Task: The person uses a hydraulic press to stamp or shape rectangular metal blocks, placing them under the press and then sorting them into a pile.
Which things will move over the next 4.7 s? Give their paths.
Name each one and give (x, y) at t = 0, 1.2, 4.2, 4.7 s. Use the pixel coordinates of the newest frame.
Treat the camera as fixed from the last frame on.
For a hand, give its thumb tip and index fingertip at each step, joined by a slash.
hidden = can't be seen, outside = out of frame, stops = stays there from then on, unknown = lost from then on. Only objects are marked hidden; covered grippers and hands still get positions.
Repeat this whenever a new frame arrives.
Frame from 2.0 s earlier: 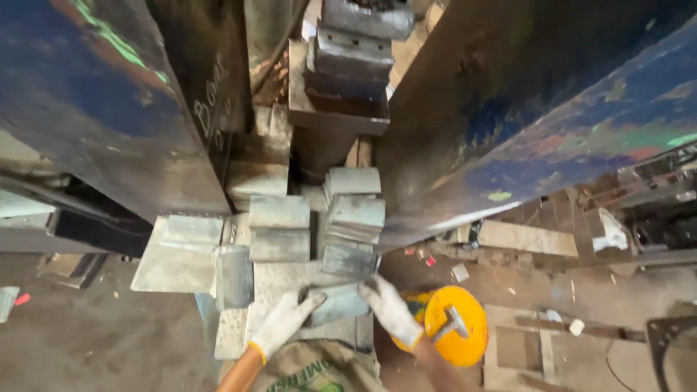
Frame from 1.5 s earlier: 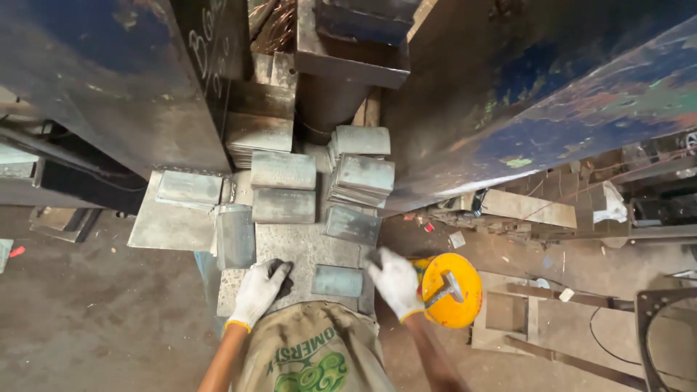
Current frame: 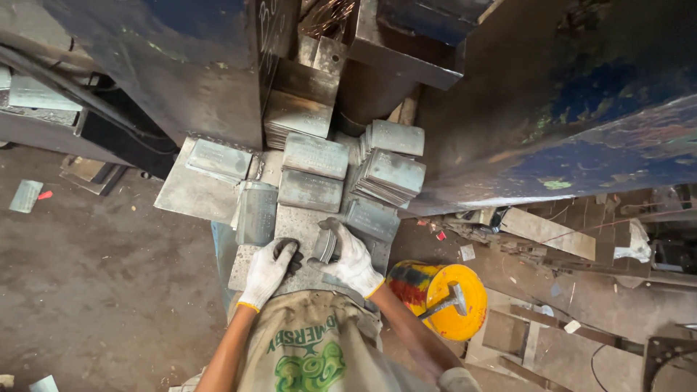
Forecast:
stack of curved metal plates: (325, 246) outside outside outside
left hand: (292, 246)/(297, 245) outside unknown
right hand: (313, 264)/(325, 224) outside outside outside

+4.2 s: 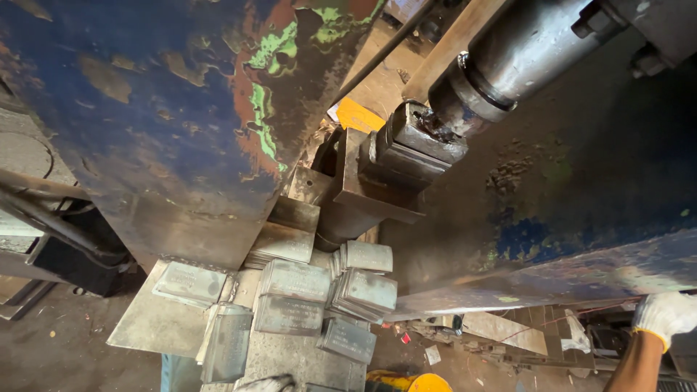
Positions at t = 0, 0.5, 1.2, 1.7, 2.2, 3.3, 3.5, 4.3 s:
stack of curved metal plates: (414, 159) (414, 159) (414, 159) (413, 143) (380, 282) (331, 391) stops
right hand: (657, 293)/(669, 299) (671, 277)/(670, 275) (646, 272)/(670, 272) (431, 168)/(457, 143) (403, 284)/(408, 273) (349, 388)/(355, 383) outside/(357, 378) outside

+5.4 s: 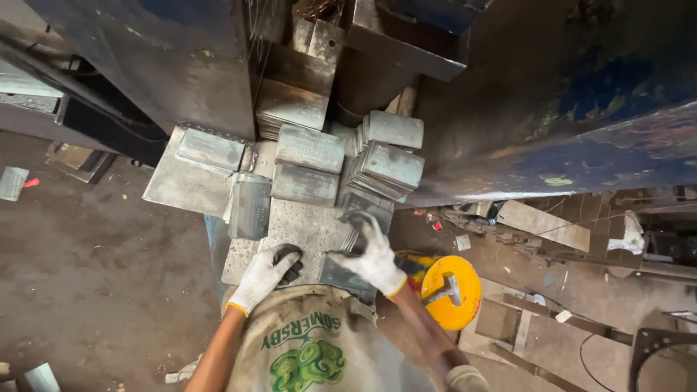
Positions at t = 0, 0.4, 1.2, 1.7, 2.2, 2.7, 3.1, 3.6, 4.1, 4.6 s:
stack of curved metal plates: (346, 236) (327, 241) (341, 238) (509, 37) outside outside outside outside stops
left hand: (295, 255)/(300, 256) (294, 254)/(300, 253) (312, 234)/(322, 227) (507, 33)/(491, 49) outside outside outside unknown
right hand: (335, 255)/(359, 217) (316, 254)/(329, 222) (342, 268)/(367, 206) (590, 31)/(570, 22) outside outside outside outside outside outside

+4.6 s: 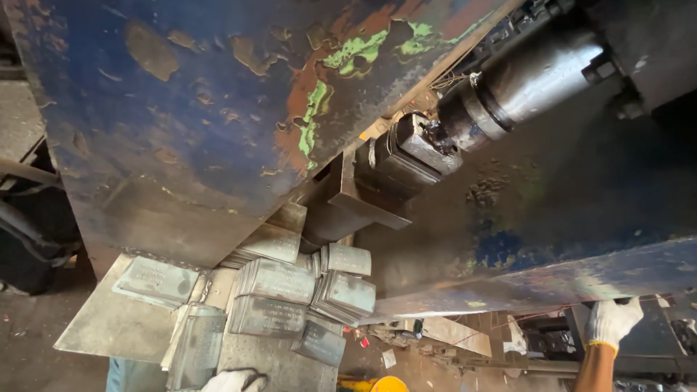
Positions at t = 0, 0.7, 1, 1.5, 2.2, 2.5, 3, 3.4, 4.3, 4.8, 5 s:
stack of curved metal plates: (414, 164) (414, 164) (414, 164) (414, 164) (410, 208) (344, 353) outside stops
stack of curved metal plates: (320, 344) (320, 344) (320, 344) (320, 344) (320, 344) (320, 344) (320, 344) (320, 344) (315, 333) (313, 335) (305, 353)
left hand: (263, 381)/(260, 375) (260, 382)/(257, 381) (258, 379)/(256, 382) (298, 342)/(299, 335) (378, 207)/(369, 179) (335, 346)/(325, 337) outside outside (258, 384)/(262, 385) stops
right hand: (623, 288)/(623, 274) (634, 289)/(642, 281) (599, 284)/(607, 285) (601, 293)/(624, 293) (425, 233)/(447, 220) (365, 343)/(366, 333) outside (327, 368)/(336, 351) (318, 355)/(337, 320) (309, 353)/(335, 316) (295, 372)/(313, 332)

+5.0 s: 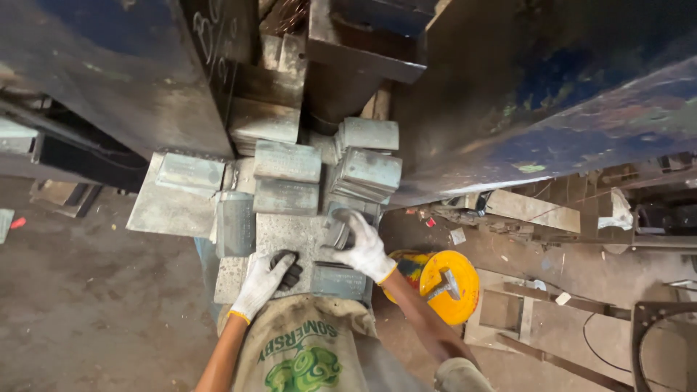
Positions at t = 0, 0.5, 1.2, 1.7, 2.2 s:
stack of curved metal plates: (335, 233) (320, 247) (379, 193) outside outside
left hand: (290, 256)/(298, 257) (279, 252)/(290, 247) (348, 193)/(352, 190) outside outside
right hand: (324, 249)/(337, 212) (313, 267)/(315, 232) (444, 230)/(431, 174) outside outside

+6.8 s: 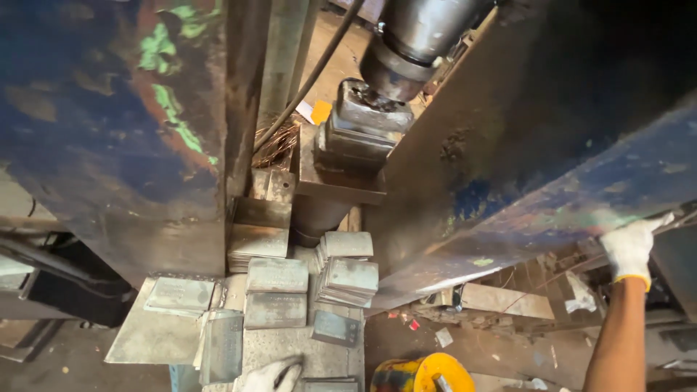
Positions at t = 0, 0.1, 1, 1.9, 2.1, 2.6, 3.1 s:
stack of curved metal plates: (362, 135) (362, 135) (357, 207) (343, 342) (341, 348) (326, 376) (327, 374)
left hand: (285, 391)/(288, 377) (298, 364)/(302, 348) (342, 219)/(325, 196) (358, 359)/(350, 324) (352, 367)/(343, 326) (315, 384)/(323, 341) (320, 388)/(334, 346)
right hand: (600, 225)/(676, 221) (620, 216)/(651, 209) (390, 219)/(404, 202) (358, 386)/(352, 358) outside/(355, 372) outside outside/(358, 385)

